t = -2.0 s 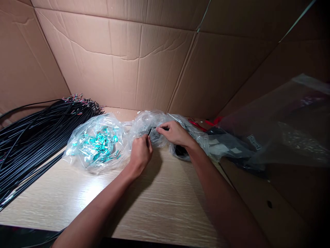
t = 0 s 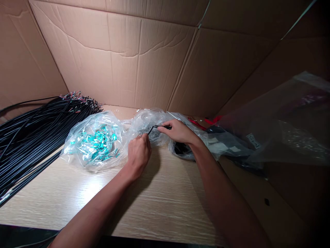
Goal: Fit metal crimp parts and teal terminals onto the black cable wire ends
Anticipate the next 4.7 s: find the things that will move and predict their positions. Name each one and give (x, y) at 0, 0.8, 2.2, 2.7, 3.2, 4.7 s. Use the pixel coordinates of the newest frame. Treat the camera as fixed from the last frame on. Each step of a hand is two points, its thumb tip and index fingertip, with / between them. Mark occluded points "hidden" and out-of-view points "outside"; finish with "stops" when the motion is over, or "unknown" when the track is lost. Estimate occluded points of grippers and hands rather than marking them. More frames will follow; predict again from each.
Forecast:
left hand: (144, 138)/(146, 142) (143, 141)/(146, 141) (150, 137)/(154, 144) (149, 135)/(152, 143) (147, 139)/(149, 145) (145, 145)/(149, 137)
right hand: (157, 127)/(162, 132) (158, 127)/(163, 134) (159, 124)/(163, 130) (159, 125)/(167, 131) (158, 127)/(164, 132) (160, 131)/(170, 136)

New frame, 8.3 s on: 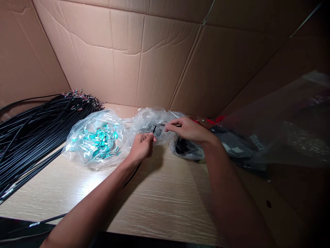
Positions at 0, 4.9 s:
small black snips: (175, 125) (167, 120)
right hand: (164, 126)/(166, 131) (158, 121)/(159, 127)

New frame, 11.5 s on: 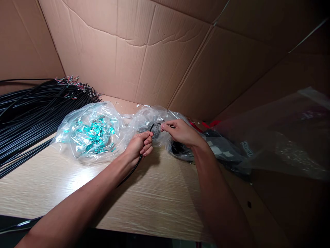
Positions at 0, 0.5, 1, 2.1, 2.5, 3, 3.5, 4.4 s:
left hand: (151, 133)/(152, 135) (152, 133)/(155, 136) (153, 133)/(157, 137) (147, 140)/(148, 142) (150, 135)/(152, 143) (149, 135)/(152, 144) (149, 134)/(154, 140) (151, 134)/(155, 140)

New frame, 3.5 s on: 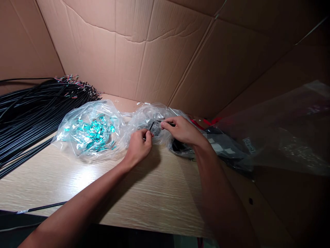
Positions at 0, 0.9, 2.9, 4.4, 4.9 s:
small black snips: (170, 123) (169, 124) (168, 126) (172, 124) (174, 132)
left hand: (150, 132)/(154, 138) (151, 132)/(155, 138) (144, 138)/(146, 139) (150, 133)/(152, 143) (152, 135)/(153, 138)
right hand: (161, 122)/(167, 130) (160, 124)/(166, 131) (159, 125)/(163, 132) (163, 124)/(169, 129) (164, 131)/(168, 138)

